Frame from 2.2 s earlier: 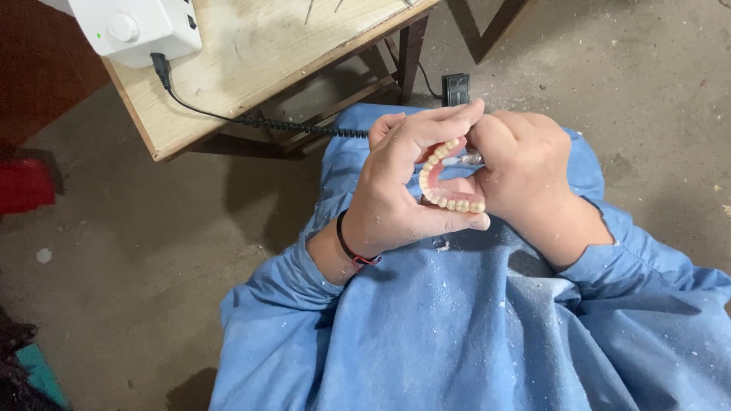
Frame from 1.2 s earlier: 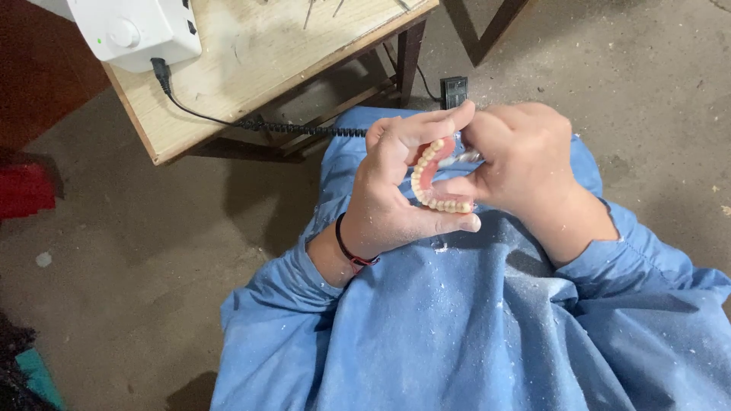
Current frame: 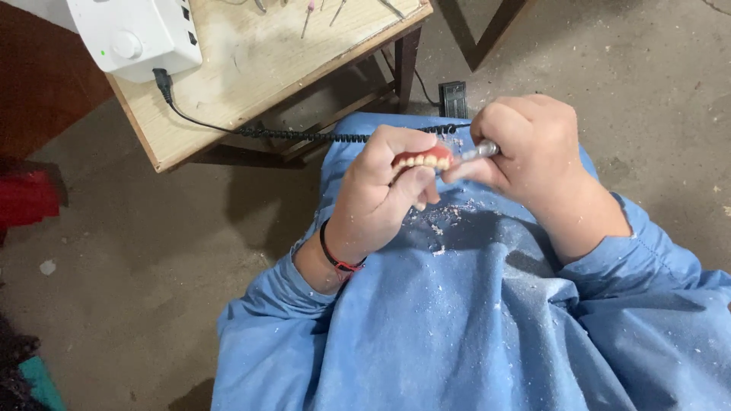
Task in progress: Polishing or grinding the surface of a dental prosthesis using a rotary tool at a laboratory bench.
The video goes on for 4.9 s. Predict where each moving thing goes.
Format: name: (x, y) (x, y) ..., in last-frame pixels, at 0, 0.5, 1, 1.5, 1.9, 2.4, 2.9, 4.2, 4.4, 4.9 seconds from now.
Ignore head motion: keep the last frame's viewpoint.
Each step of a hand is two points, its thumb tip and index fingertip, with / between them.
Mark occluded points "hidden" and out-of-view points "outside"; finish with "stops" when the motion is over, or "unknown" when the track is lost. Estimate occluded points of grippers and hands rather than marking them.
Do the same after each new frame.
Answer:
pink denture with white teeth: (425, 161) (436, 175) (433, 170) (434, 165) (431, 162) (430, 160) (434, 165) (435, 181) (434, 175) (434, 170)
rotary handpiece with coiled cord: (489, 148) (483, 156) (481, 159) (480, 164) (481, 155) (478, 152) (480, 157) (471, 170) stops
left hand: (427, 170)/(427, 146) (436, 180)/(430, 168) (432, 177)/(427, 167) (431, 170)/(429, 161) (431, 165)/(429, 159) (428, 162)/(427, 160) (428, 170)/(429, 158) (440, 177)/(433, 161) (434, 181)/(431, 154) (434, 172)/(432, 151)
right hand: (445, 179)/(488, 142) (446, 197)/(492, 148) (440, 194)/(492, 150) (440, 188)/(492, 155) (439, 184)/(489, 146) (437, 180)/(489, 146) (445, 184)/(482, 154) (432, 215)/(487, 159) (431, 212)/(489, 166) (433, 210)/(495, 166)

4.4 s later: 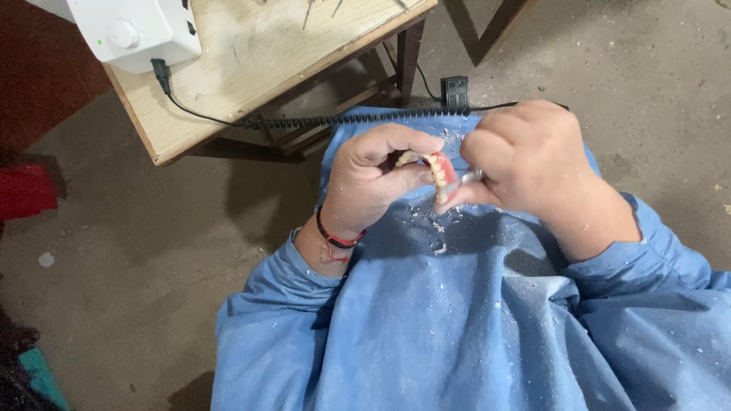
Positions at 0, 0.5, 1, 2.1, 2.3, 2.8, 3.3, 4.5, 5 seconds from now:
pink denture with white teeth: (439, 171) (438, 166) (441, 156) (441, 177) (440, 185) (439, 178) (432, 157) (439, 190) (438, 189)
rotary handpiece with coiled cord: (475, 175) (478, 172) (478, 174) (480, 161) (481, 178) (485, 166) (467, 193) (470, 153) (470, 154)
left hand: (438, 178)/(436, 150) (438, 169)/(437, 147) (437, 157)/(435, 133) (440, 173)/(438, 141) (449, 187)/(439, 153) (446, 179)/(438, 163) (430, 164)/(435, 125) (441, 180)/(444, 185) (437, 172)/(447, 181)
right hand: (435, 209)/(494, 163) (437, 207)/(500, 162) (437, 192)/(505, 164) (446, 212)/(481, 155) (444, 218)/(487, 165) (455, 233)/(456, 157) (419, 186)/(452, 172) (439, 229)/(477, 148) (440, 225)/(477, 148)

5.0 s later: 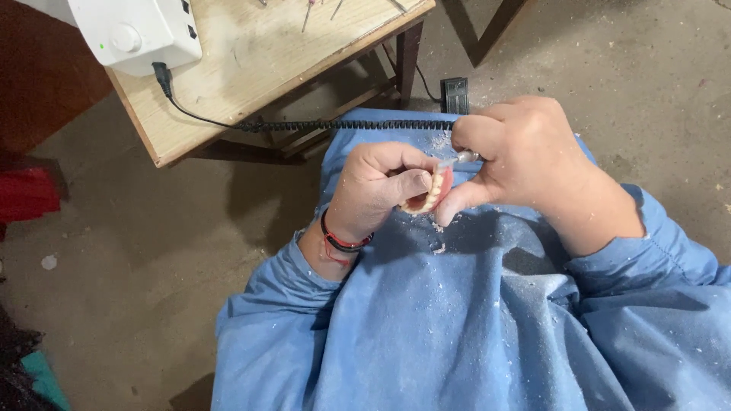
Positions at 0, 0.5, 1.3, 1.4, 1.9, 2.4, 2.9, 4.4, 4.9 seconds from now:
pink denture with white teeth: (435, 191) (432, 186) (420, 175) (420, 175) (416, 171) (414, 163) (415, 160) stops
rotary handpiece with coiled cord: (467, 156) (468, 159) (474, 149) (474, 149) (468, 146) (462, 153) (463, 157) (462, 161) (460, 170)
left hand: (434, 174)/(445, 183) (430, 168)/(443, 166) (419, 162)/(429, 157) (419, 163)/(428, 160) (414, 155)/(425, 163) (414, 147)/(422, 156) (414, 142)/(424, 154) (404, 141)/(421, 133) (403, 142)/(422, 133)
right hand: (439, 227)/(474, 150) (437, 214)/(486, 157) (425, 174)/(508, 157) (426, 173)/(508, 156) (423, 173)/(498, 152) (422, 173)/(491, 155) (421, 172)/(492, 160) (413, 191)/(490, 164) (415, 188)/(483, 170)

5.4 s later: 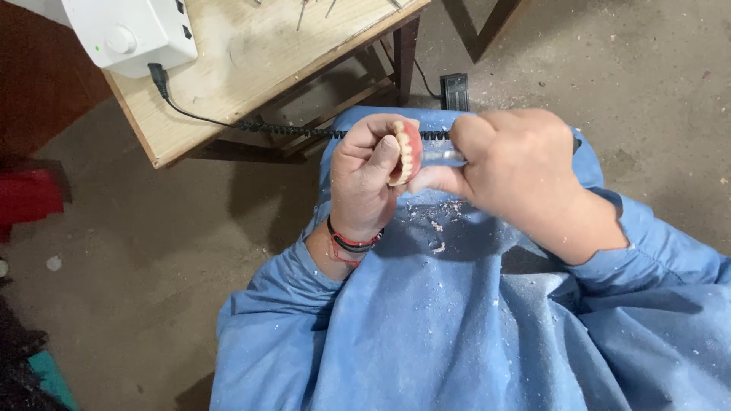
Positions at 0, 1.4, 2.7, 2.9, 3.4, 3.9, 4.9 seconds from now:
pink denture with white teeth: (405, 152) (409, 158) (414, 167) (416, 169) (419, 174) (415, 171) (407, 154)
left hand: (393, 138)/(412, 134) (401, 148)/(414, 134) (411, 157)/(420, 150) (409, 157)/(422, 154) (413, 160)/(428, 159) (406, 155)/(428, 153) (392, 142)/(408, 142)
right hand: (412, 185)/(482, 156) (418, 180)/(488, 166) (418, 195)/(487, 155) (419, 197)/(481, 159) (422, 206)/(476, 159) (417, 215)/(468, 153) (413, 199)/(483, 158)

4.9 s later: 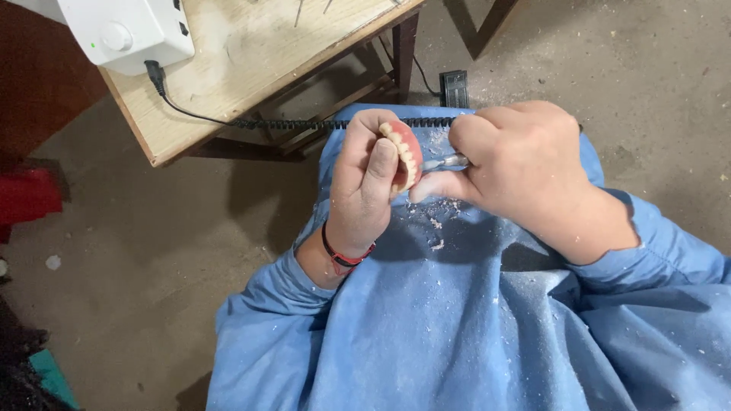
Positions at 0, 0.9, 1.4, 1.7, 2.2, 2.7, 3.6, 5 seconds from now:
pink denture with white teeth: (404, 154) (401, 147) (399, 143) (400, 141) (403, 139) (402, 143) (408, 147) (414, 155)
rotary handpiece with coiled cord: (459, 160) (457, 161) (453, 160) (453, 164) (452, 163) (451, 161) (445, 171) (446, 171)
left hand: (389, 142)/(405, 142) (387, 131)/(401, 136) (383, 130)/(391, 131) (382, 126)/(392, 131) (386, 125)/(397, 127) (385, 126)/(405, 136) (394, 123)/(415, 140) (400, 133)/(425, 139)
right hand: (412, 198)/(482, 158) (410, 179)/(485, 162) (409, 179)/(486, 165) (405, 181)/(485, 168) (407, 181)/(476, 164) (400, 187)/(479, 163) (405, 198)/(469, 168) (402, 212)/(464, 164)

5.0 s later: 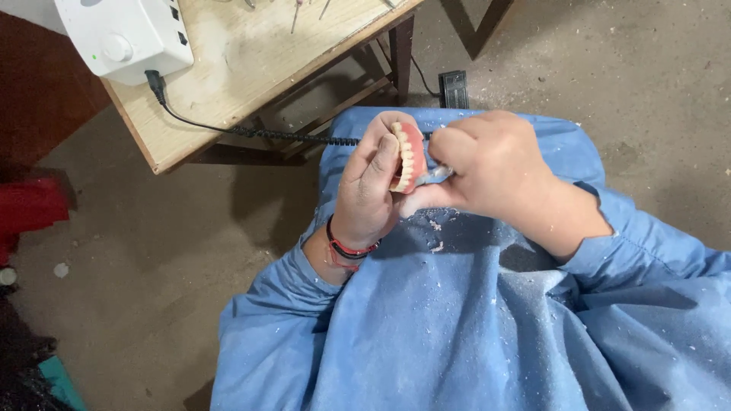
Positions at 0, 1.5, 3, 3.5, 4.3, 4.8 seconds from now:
pink denture with white teeth: (408, 158) (401, 170) (394, 165) (399, 173) (401, 177) (401, 180)
rotary handpiece with coiled cord: (442, 172) (454, 160) (444, 167) (440, 177) (437, 174) (433, 158)
left hand: (393, 136)/(419, 141) (387, 150)/(392, 144) (378, 135)/(386, 145) (377, 136)/(393, 152) (379, 146)/(399, 157) (375, 144)/(398, 158)
right hand: (399, 214)/(459, 165) (411, 199)/(483, 162) (402, 194)/(474, 167) (403, 210)/(466, 172) (406, 220)/(453, 171) (403, 222)/(453, 161)

